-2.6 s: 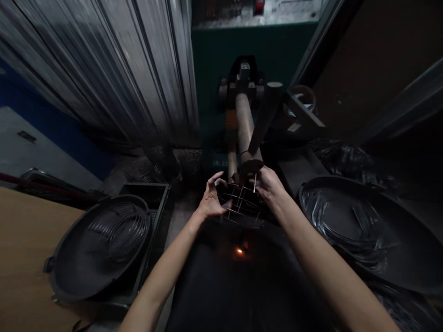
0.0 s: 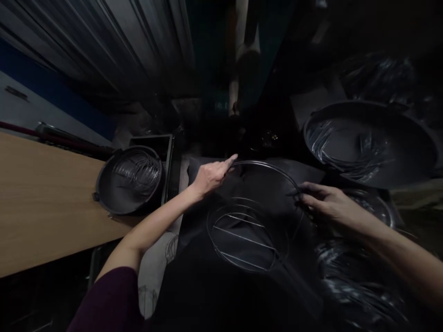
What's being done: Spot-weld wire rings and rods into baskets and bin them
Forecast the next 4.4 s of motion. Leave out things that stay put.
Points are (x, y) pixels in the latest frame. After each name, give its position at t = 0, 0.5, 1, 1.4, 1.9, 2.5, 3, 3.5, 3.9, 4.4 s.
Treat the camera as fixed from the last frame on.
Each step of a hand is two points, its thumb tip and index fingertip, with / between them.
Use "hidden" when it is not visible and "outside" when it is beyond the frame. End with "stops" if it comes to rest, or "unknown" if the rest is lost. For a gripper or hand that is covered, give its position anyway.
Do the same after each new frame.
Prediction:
round wire basket with hoop handles: (249, 226) (248, 228) (243, 225) (245, 222) (247, 223) (241, 199) (239, 195) (242, 195) (240, 193) (235, 192)
left hand: (233, 171)/(236, 160) (228, 175)/(233, 172) (222, 170)/(227, 169) (225, 166)/(230, 162) (230, 156)/(234, 150) (227, 122)/(228, 124) (227, 113)/(230, 113) (225, 112)/(226, 117) (224, 113)/(226, 117) (220, 112)/(221, 118)
right hand: (291, 193)/(290, 193) (298, 203)/(303, 210) unknown

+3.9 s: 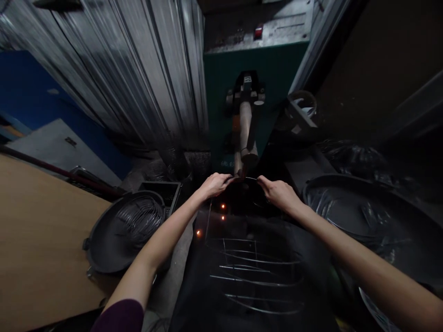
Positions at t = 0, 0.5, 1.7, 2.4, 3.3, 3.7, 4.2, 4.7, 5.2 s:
round wire basket with hoop handles: (251, 265) (244, 262) (240, 212) (226, 199) (219, 196) (220, 195) (221, 196) (218, 192) (230, 210)
left hand: (234, 180)/(235, 182) (231, 179)/(231, 182) (209, 204)/(214, 217) (207, 193)/(212, 197) (201, 188)/(207, 193) (202, 184)/(208, 190) (203, 182)/(208, 185) (200, 181)/(205, 187) (210, 218)/(213, 214)
right hand: (259, 184)/(259, 183) (259, 184)/(260, 189) (419, 314)/(418, 310) (318, 237)/(317, 238) (245, 186)/(250, 187) (245, 183)/(251, 185) (252, 186)/(256, 189) (228, 212)/(228, 214) (243, 211)/(241, 214)

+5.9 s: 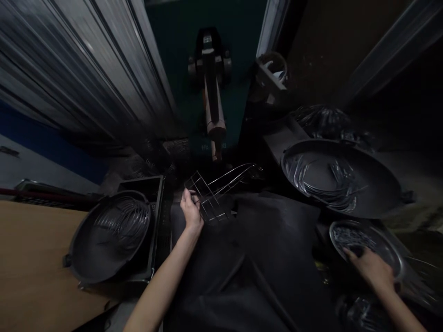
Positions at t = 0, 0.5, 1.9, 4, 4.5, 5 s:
round wire basket with hoop handles: (210, 195) (203, 186) (193, 185) hidden hidden hidden
round wire basket frame: hidden hidden hidden hidden (118, 235) (153, 196)
left hand: (187, 187)/(193, 193) (182, 183)/(189, 185) (172, 180)/(181, 182) unknown
right hand: (340, 238)/(362, 251) (327, 214)/(334, 217) (220, 165)/(226, 170) unknown

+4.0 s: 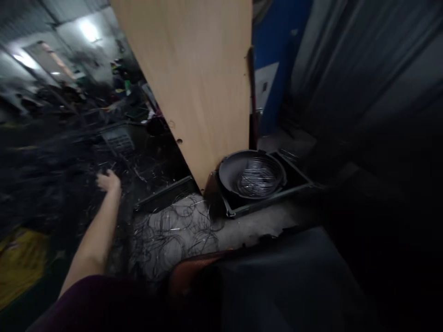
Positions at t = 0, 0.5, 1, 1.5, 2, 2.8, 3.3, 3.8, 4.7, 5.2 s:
round wire basket frame: hidden (263, 174) (364, 199) outside outside outside outside outside outside outside
left hand: (123, 152)/(136, 156) (265, 176)/(262, 176) (318, 155)/(306, 170) (392, 323)/(434, 303) (378, 309)/(409, 302) (368, 268)/(393, 244) unknown

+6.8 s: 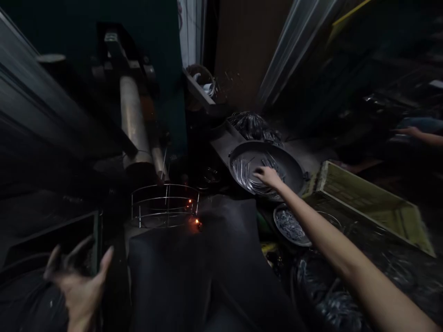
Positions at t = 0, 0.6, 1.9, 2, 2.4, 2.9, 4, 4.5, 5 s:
round wire basket frame: (166, 206) (166, 206) (168, 208) (166, 209) (163, 207) (165, 206) (187, 254) (192, 255) (187, 262)
curved wire handle: (163, 168) (163, 168) (154, 182) (151, 187) hidden hidden (185, 205) (172, 201) (180, 204)
curved wire handle: (255, 177) (273, 157) (169, 181) (164, 182) hidden hidden (189, 210) (185, 204) (190, 207)
left hand: (116, 246)/(67, 238) (231, 232)/(237, 216) (149, 210)/(119, 193) (145, 211)/(115, 194) (142, 208)/(114, 191) (144, 203)/(120, 184) (187, 228)/(198, 217) (174, 216)/(184, 215) (177, 219)/(191, 218)
right hand: (250, 174)/(250, 174) (273, 158)/(273, 159) (157, 163)/(165, 162) (152, 162)/(162, 164) (152, 163)/(163, 165) (154, 158)/(160, 159) (177, 193)/(171, 193) (191, 209)/(186, 206) (192, 251)/(186, 235)

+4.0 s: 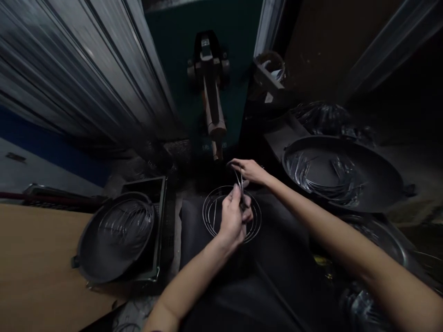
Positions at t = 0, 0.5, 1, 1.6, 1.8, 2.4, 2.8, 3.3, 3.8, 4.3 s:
round wire basket frame: (232, 215) (236, 218) (231, 220) (232, 220) (228, 221) (231, 220) (234, 216) (230, 187) (225, 175) (227, 173)
curved wire handle: (237, 177) (227, 172) (234, 175) (235, 176) (235, 176) (235, 176) (234, 172) (231, 155) hidden hidden
curved wire handle: (242, 180) (238, 175) (244, 176) (243, 180) (238, 178) (240, 177) (238, 172) (235, 153) hidden hidden
left hand: (244, 184)/(250, 184) (231, 178)/(236, 183) (233, 181)/(242, 187) (233, 179)/(247, 179) (234, 177)/(248, 176) (220, 224)/(221, 204) (228, 225)/(224, 199) (223, 192)/(217, 176) (219, 179)/(211, 164) (217, 175)/(213, 160)
right hand: (231, 167)/(225, 168) (241, 181)/(236, 180) (240, 209)/(234, 200) (247, 212)/(253, 198) (234, 219)/(234, 217) (227, 200)/(230, 204) (222, 190)/(229, 190) (220, 156)/(229, 159) (214, 146)/(222, 146) (215, 146)/(224, 146)

